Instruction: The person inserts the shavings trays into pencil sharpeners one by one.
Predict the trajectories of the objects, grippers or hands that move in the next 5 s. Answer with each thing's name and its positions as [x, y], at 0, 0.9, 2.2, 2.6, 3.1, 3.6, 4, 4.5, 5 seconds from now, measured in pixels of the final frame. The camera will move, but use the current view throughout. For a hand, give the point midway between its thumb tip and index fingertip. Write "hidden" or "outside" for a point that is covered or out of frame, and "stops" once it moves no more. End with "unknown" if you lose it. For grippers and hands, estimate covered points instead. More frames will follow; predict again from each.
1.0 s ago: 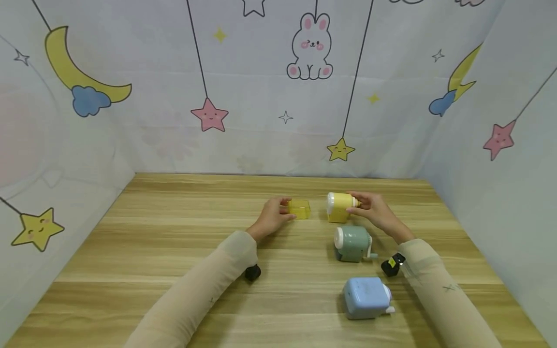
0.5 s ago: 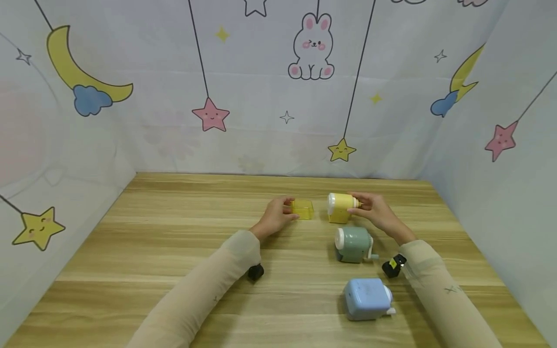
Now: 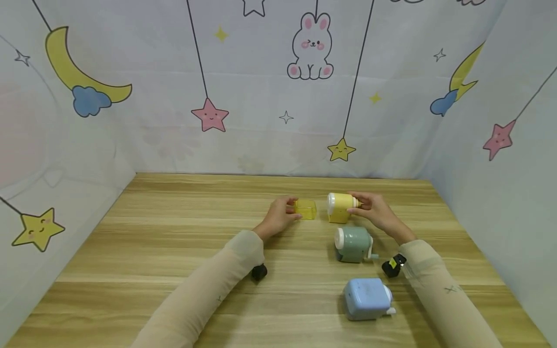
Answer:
translucent yellow shavings tray: [305, 210] [314, 211] [320, 212] [323, 211] stops
left hand: [295, 206] [303, 207] [310, 208] [313, 208] [314, 209] [316, 209] [318, 209] stops

